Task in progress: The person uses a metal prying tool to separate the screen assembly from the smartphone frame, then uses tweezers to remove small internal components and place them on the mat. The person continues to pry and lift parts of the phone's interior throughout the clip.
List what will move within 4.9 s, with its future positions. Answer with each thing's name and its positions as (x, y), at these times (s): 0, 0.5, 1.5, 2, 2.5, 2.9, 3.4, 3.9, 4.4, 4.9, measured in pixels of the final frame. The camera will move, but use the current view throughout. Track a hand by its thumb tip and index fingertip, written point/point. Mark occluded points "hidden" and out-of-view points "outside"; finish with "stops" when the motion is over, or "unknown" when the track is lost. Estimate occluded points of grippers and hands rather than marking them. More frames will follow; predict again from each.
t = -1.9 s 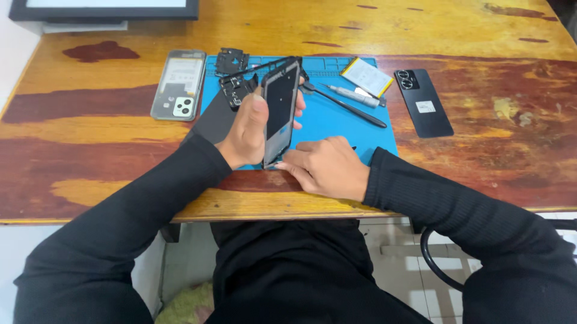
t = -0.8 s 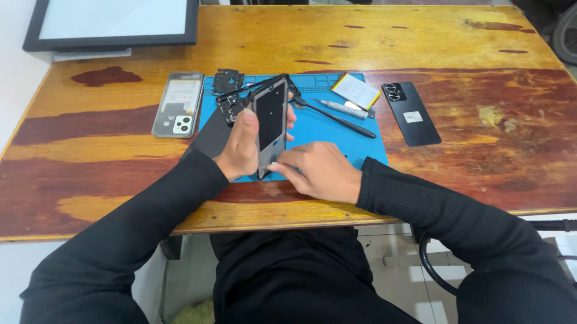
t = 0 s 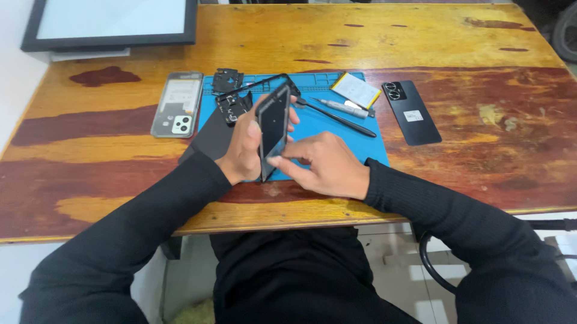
smartphone midframe with black and silver face: (274, 131) (279, 133) (278, 136) (283, 135) stops
thin metal prying tool with black handle: (270, 158) (269, 149) (271, 159) (307, 148) (293, 115) (292, 125) (291, 121) (290, 121) (301, 107) (303, 104)
left hand: (251, 127)/(293, 100) (259, 132)/(294, 104) (258, 146)/(295, 106) (266, 151)/(298, 105) (267, 143)/(300, 98) (268, 141)/(298, 101) stops
right hand: (276, 164)/(280, 162) (279, 156)/(290, 159) (275, 162)/(279, 161) (287, 146)/(293, 149) (298, 121)/(302, 142) (295, 131)/(302, 144) (295, 128)/(301, 140) (296, 127)/(299, 139) (303, 112)/(308, 129) (304, 109)/(313, 127)

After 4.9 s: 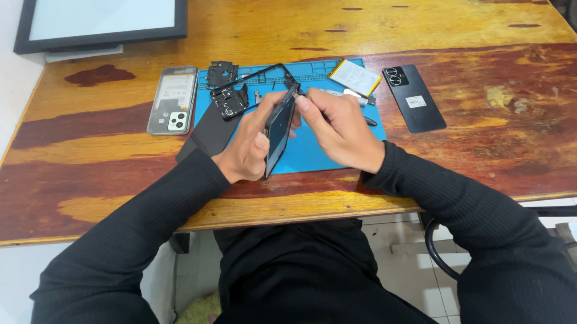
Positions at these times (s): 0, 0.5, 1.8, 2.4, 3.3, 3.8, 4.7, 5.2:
smartphone midframe with black and silver face: (279, 131) (281, 129) (272, 124) (271, 128) (281, 123) (282, 120) (279, 118) (277, 117)
thin metal prying tool with black handle: (298, 96) (300, 93) (288, 83) (289, 80) (289, 77) (288, 78) (285, 83) (281, 90)
left hand: (264, 136)/(294, 95) (264, 134)/(295, 94) (254, 90)/(282, 88) (248, 91)/(289, 101) (281, 120)/(276, 70) (286, 126)/(275, 68) (277, 118)/(271, 63) (276, 117)/(269, 65)
right hand: (299, 101)/(310, 120) (304, 98)/(316, 114) (305, 101)/(290, 78) (310, 102)/(292, 75) (310, 101)/(294, 68) (310, 108)/(294, 74) (314, 113)/(287, 85) (316, 112)/(283, 89)

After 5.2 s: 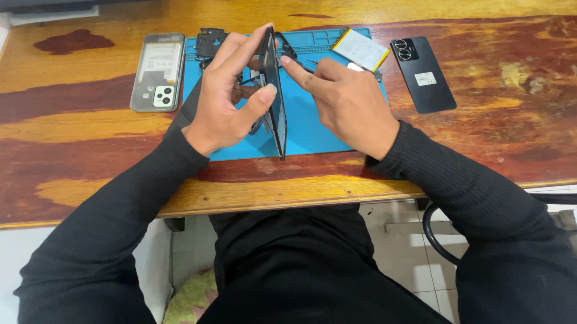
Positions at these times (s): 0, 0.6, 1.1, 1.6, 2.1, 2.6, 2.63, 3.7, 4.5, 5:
thin metal prying tool with black handle: (279, 60) hidden hidden (286, 65) (286, 65) (287, 65) (287, 65) (287, 66) (313, 97) (309, 108)
left hand: (273, 93)/(265, 30) (276, 93)/(286, 74) (275, 100)/(276, 46) (270, 103)/(278, 55) (271, 105)/(280, 55) (272, 106)/(279, 61) (272, 106)/(279, 61) (275, 104)/(281, 62) (277, 103)/(275, 63) (272, 102)/(273, 60)
right hand: (318, 87)/(282, 59) (317, 99)/(299, 84) (309, 107)/(286, 86) (312, 81)/(291, 62) (312, 84)/(288, 59) (312, 83)/(287, 59) (312, 83)/(287, 59) (313, 85)/(287, 61) (308, 103)/(282, 81) (307, 115)/(282, 93)

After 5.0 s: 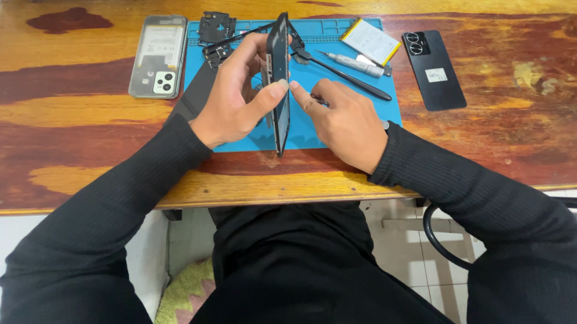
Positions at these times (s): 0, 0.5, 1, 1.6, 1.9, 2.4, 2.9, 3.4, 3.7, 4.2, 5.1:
smartphone midframe with black and silver face: (279, 84) (277, 81) (274, 81) (271, 81) (270, 82) (271, 85) (268, 86) (267, 79) (275, 86) (270, 82) (265, 85)
thin metal prying tool with black handle: (318, 100) (320, 101) hidden hidden hidden hidden (296, 109) (288, 71) (266, 32) (252, 32) (250, 33)
left hand: (283, 92)/(285, 46) (281, 85)/(280, 55) (274, 78)/(278, 50) (267, 71)/(275, 40) (266, 71)/(273, 40) (270, 79)/(277, 38) (265, 83)/(277, 42) (250, 62)/(286, 49) (230, 47)/(297, 51) (232, 33)/(282, 30) (236, 32)/(296, 48)
right hand: (315, 107)/(291, 82) (314, 107)/(290, 88) (314, 114)/(292, 94) (315, 125)/(292, 104) (317, 134)/(293, 113) (313, 136)/(296, 124) (314, 117)/(299, 107) (306, 79)/(292, 63) (285, 45)/(274, 31) (259, 42)/(260, 27) (260, 44)/(264, 39)

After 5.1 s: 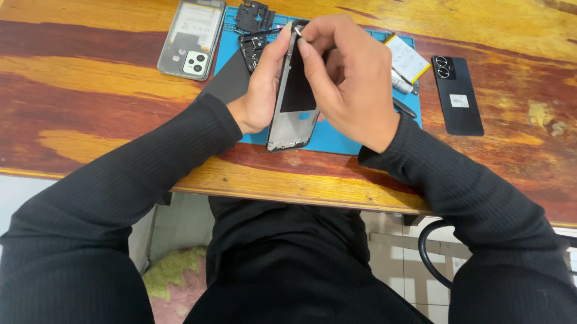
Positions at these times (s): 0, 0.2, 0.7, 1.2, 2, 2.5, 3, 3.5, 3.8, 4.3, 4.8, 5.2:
smartphone midframe with black and silver face: (297, 86) (295, 87) (295, 80) (291, 78) (298, 78) (297, 76) (295, 76) (295, 76) (297, 76) (293, 76) (297, 75) (297, 74)
thin metal prying tool with black handle: (299, 33) (296, 38) hidden hidden hidden (271, 95) (270, 93) (270, 93) (271, 93) (266, 98) (267, 103) (268, 104)
left hand: (280, 29)/(332, 55) (281, 32)/(330, 63) (274, 27)/(320, 47) (261, 19)/(321, 46) (273, 17)/(334, 40) (270, 13)/(329, 40) (268, 13)/(327, 40) (267, 15)/(327, 42) (269, 15)/(329, 43) (266, 16)/(324, 43) (269, 18)/(328, 44) (268, 15)/(329, 44)
right hand: (307, 46)/(312, 41) (303, 49)/(308, 42) (288, 85)/(288, 75) (277, 112)/(275, 103) (272, 137)/(272, 127) (284, 110)/(274, 93) (286, 112)/(272, 91) (286, 110)/(271, 90) (287, 109)/(273, 91) (284, 116)/(267, 95) (287, 121)/(270, 100) (281, 117)/(272, 105)

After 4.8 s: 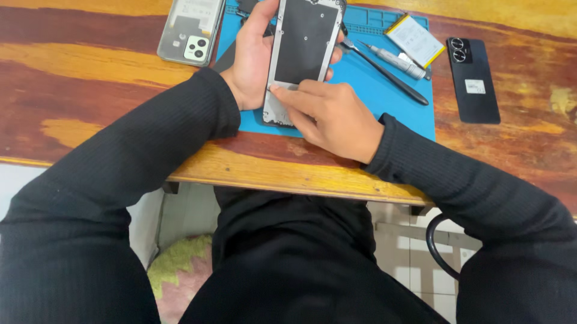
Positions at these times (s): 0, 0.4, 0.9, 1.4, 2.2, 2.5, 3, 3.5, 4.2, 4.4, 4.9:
thin metal prying tool with black handle: (270, 90) (271, 91) (274, 93) (273, 90) (276, 87) (276, 88) (275, 104) (271, 115) hidden hidden hidden
left hand: outside/(335, 25) outside/(337, 26) outside/(337, 24) outside/(341, 28) (279, 1)/(339, 37) (282, 4)/(340, 36) (286, 0)/(341, 42) (283, 3)/(342, 35) outside/(345, 39) outside/(348, 44) (287, 2)/(343, 46)
right hand: (291, 109)/(273, 87) (285, 105)/(275, 92) (284, 105)/(286, 99) (283, 104)/(283, 98) (291, 99)/(297, 96) (293, 100)/(296, 96) (289, 117)/(288, 109) (280, 130)/(277, 120) (283, 137)/(280, 129) (280, 143)/(276, 132) (279, 143)/(279, 137)

